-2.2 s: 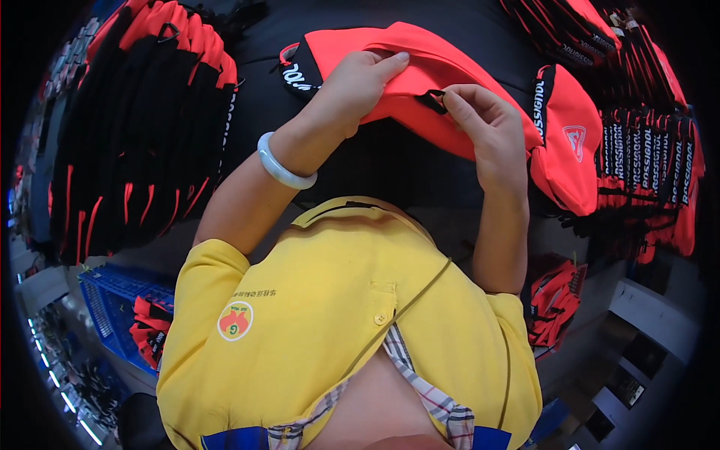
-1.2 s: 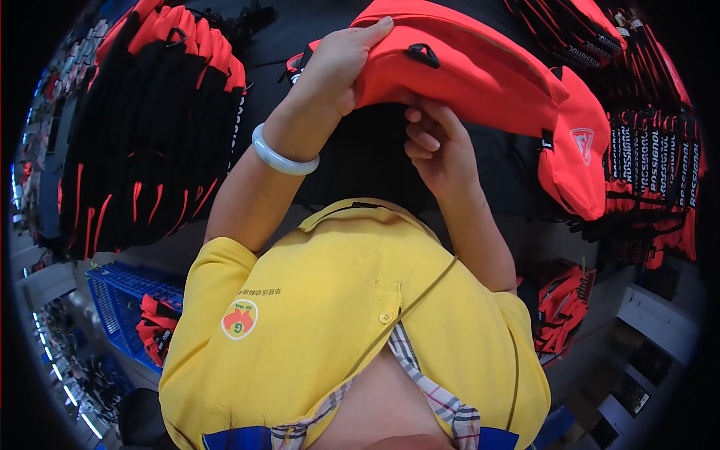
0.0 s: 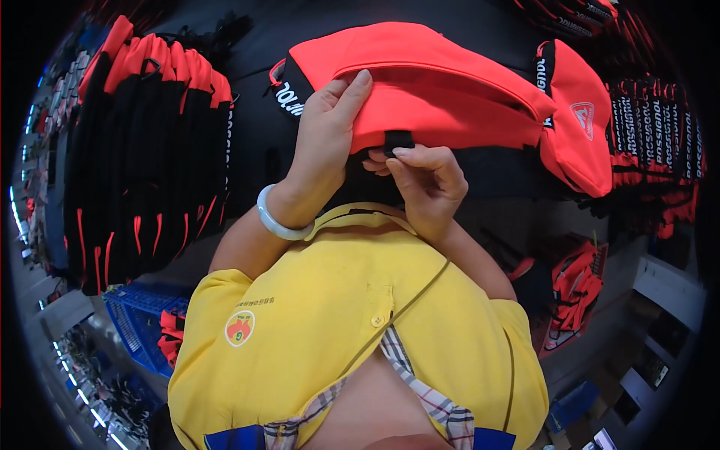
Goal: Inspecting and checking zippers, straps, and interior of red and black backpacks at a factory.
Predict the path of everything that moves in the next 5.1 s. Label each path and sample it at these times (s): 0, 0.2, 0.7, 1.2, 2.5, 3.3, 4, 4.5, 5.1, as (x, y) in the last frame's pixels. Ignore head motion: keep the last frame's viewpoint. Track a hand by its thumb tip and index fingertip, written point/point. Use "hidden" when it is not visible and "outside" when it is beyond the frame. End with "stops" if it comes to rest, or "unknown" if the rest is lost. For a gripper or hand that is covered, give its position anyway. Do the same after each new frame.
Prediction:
red and black backpack: (416, 90) (423, 85) (381, 59) (312, 42) (328, 155) (327, 160) (347, 144) (386, 106) (282, 127)
left hand: (366, 72)/(383, 82) (328, 72)/(342, 73) (207, 77)/(232, 64) (168, 94)/(186, 70) (237, 220)/(229, 219) (228, 216)/(222, 219) (401, 81)/(384, 83) outside (265, 121)/(256, 149)
right hand: (387, 163)/(397, 153) (374, 168)/(381, 161) (493, 100)/(512, 93) (448, 42)/(457, 19) (411, 177)/(421, 162) (429, 158)/(424, 160) (414, 135)/(424, 140) (484, 87)/(502, 55) (315, 169)/(319, 113)

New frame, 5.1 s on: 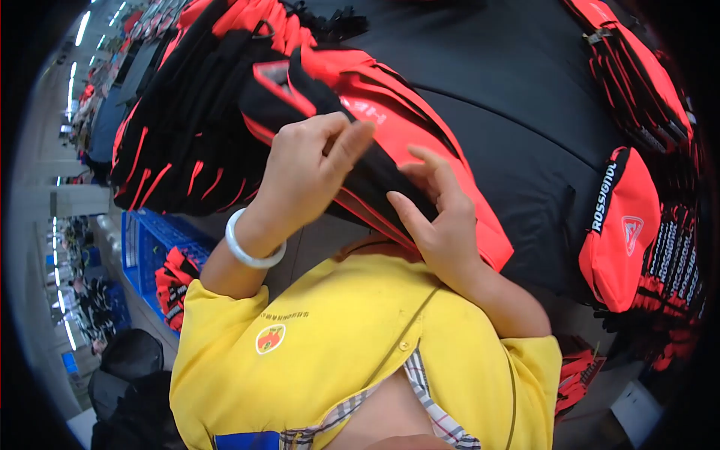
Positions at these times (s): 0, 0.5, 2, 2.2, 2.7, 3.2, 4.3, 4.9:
red and black backpack: (377, 152) (376, 179) (401, 180) (393, 176) (447, 170) (514, 150) (453, 184) (471, 160)
left hand: (366, 141)/(345, 160) (334, 217)/(337, 244) (360, 223)/(367, 206) (348, 204)/(377, 195) (379, 93)/(372, 84) (483, 18)/(484, 18) (376, 172)/(377, 132) outside
right hand: (391, 201)/(413, 153) (403, 235)/(411, 209) (399, 193)/(400, 185) (447, 159)/(442, 158) (570, 174)/(559, 175) (683, 157)/(676, 177) (462, 280)/(467, 255) (658, 213)/(681, 186)

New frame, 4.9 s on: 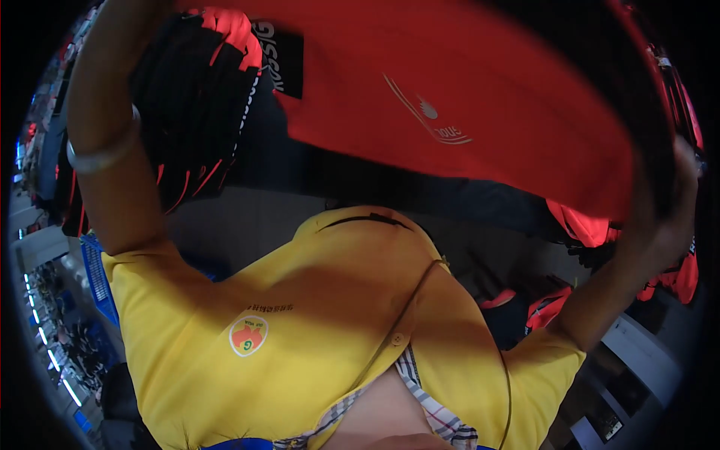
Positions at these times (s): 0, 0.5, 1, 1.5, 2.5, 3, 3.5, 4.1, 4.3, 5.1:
red and black backpack: (450, 96) (397, 117) (387, 141) (394, 160) (422, 164) (430, 148) (436, 161) (433, 160) (431, 158) (428, 155)
right hand: (639, 148)/(660, 124) (471, 158)/(476, 143) (435, 183)/(433, 162) (411, 207)/(404, 193) (392, 203)/(383, 178) (415, 174)/(434, 155) (391, 201)/(393, 192) (382, 199)/(388, 177) (379, 201)/(388, 185) (383, 194)/(400, 195)

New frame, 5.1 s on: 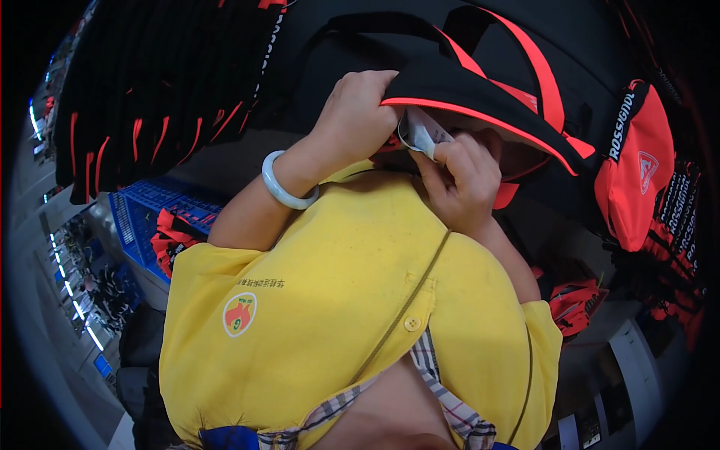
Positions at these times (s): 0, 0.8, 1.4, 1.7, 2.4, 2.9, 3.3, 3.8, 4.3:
red and black backpack: (478, 112) (457, 99) (564, 53) hidden (435, 119) (437, 122) (437, 121) (443, 100) (432, 111)
left hand: (393, 102)/(404, 91) (406, 45)/(417, 43) unknown
right hand: (418, 152)/(438, 156) (525, 118)/(525, 118) unknown

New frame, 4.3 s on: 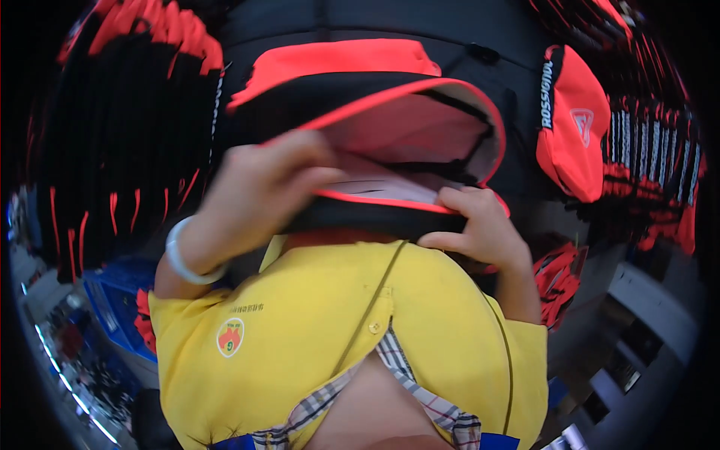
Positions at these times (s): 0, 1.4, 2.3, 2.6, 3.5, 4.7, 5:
red and black backpack: (371, 141) (281, 81) (313, 80) (314, 61) (367, 29) (353, 55) (330, 60)
left hand: (317, 171)/(309, 171) (61, 104)/(81, 105) (78, 48)/(107, 51) (100, 16)/(134, 13) outside (281, 102)/(249, 23) (237, 158)/(230, 70)
right hand: (428, 243)/(447, 215) (488, 30)/(450, 44) (512, 57)/(466, 38) (491, 18)/(465, 7) outside outside outside

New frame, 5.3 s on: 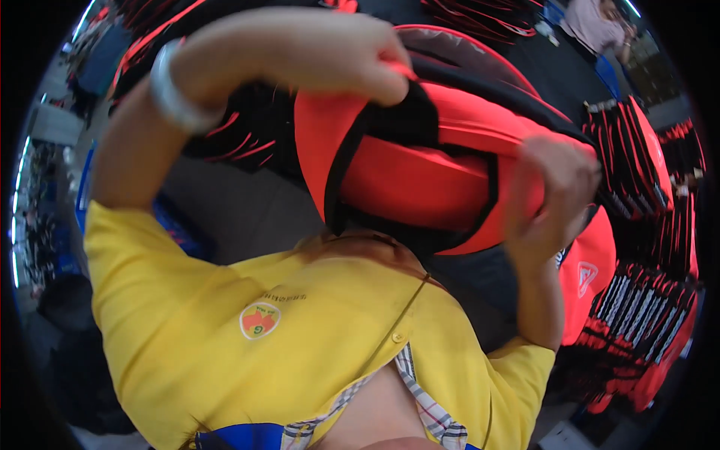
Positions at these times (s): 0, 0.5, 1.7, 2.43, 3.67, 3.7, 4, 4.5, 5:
red and black backpack: (433, 152) (390, 152) (407, 171) (395, 180) (428, 217) (428, 217) (420, 211) (457, 165) (452, 181)
left hand: (392, 101)/(394, 86) (377, 78)/(358, 81) (377, 128)/(371, 104) (385, 132)/(385, 128) (443, 271)/(466, 256) (442, 271)/(465, 256) (441, 264)/(467, 253) (362, 77)/(368, 52) (379, 142)/(383, 157)
right hand: (509, 165)/(517, 154) (397, 173)/(393, 165) (392, 226)/(370, 202) (416, 226)/(418, 196) (496, 157)/(493, 155) (497, 157)/(493, 155) (505, 147)/(502, 144) (613, 115)/(630, 103) (524, 191)/(514, 188)

